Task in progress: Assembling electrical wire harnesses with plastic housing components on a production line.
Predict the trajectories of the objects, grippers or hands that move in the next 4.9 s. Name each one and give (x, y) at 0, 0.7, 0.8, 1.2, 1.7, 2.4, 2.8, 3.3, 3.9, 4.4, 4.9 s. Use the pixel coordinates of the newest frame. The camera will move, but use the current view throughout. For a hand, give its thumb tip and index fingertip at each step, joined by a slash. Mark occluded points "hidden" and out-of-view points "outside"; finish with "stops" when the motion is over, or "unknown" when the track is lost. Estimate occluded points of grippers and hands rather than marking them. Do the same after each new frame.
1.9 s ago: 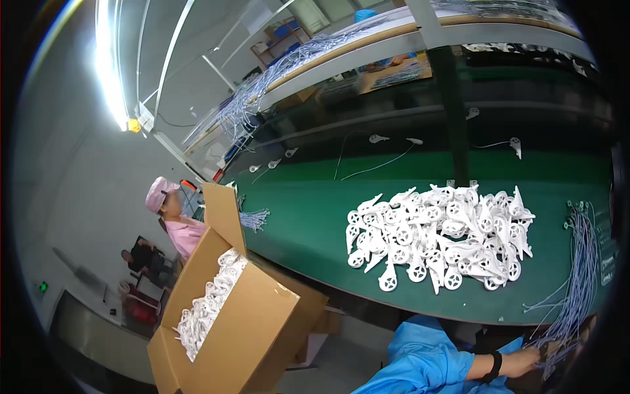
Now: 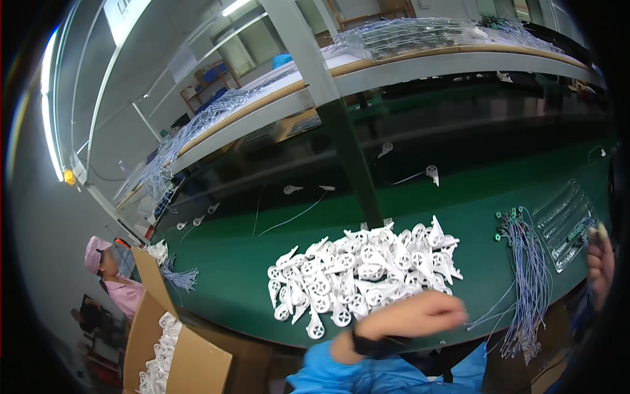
left hand: (461, 319)/(452, 323) (292, 235)/(295, 238) (299, 227)/(302, 232) (283, 245)/(285, 251) (253, 233)/(249, 233) (237, 242)/(228, 238) (224, 236)/(209, 227) (241, 245)/(232, 243) (272, 247)/(264, 249) (261, 268)/(249, 267) unknown
right hand: (600, 229)/(597, 234) (563, 244)/(568, 227) (531, 231)/(535, 214) (482, 254)/(487, 262) (496, 261)/(500, 265) (537, 296)/(539, 297) (511, 294)/(512, 297) (493, 302)/(496, 306) (508, 336)/(506, 333) (492, 339)/(492, 334) (496, 343)/(496, 335)

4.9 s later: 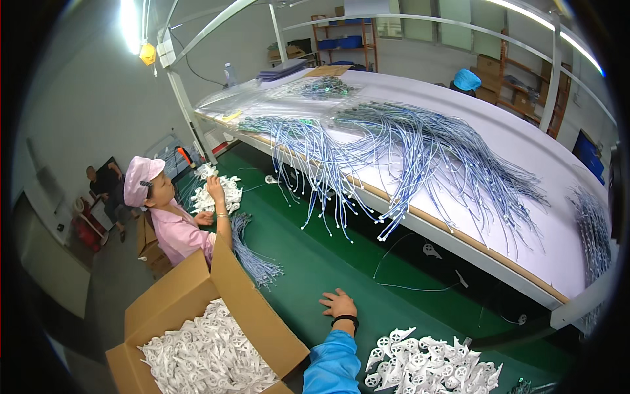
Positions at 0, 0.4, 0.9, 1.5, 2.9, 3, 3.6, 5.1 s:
white plastic housing with attached wire: (431, 251) (431, 251) hidden hidden (451, 336) (450, 335) (436, 329) (488, 389)
right hand: outside outside outside outside (433, 360)/(441, 348) (436, 363)/(444, 349) outside/(468, 392) (488, 393)/(486, 387)

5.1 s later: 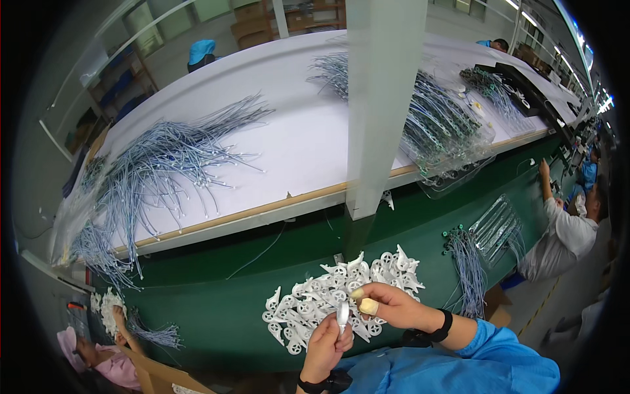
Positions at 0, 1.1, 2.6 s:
white plastic housing with attached wire: (343, 315) (346, 300) (365, 310)
left hand: (335, 320)/(349, 313) (340, 307)/(354, 313) (359, 306)/(372, 319)
right hand: (363, 310)/(355, 306) (355, 303)/(352, 302) (384, 313)/(378, 307)

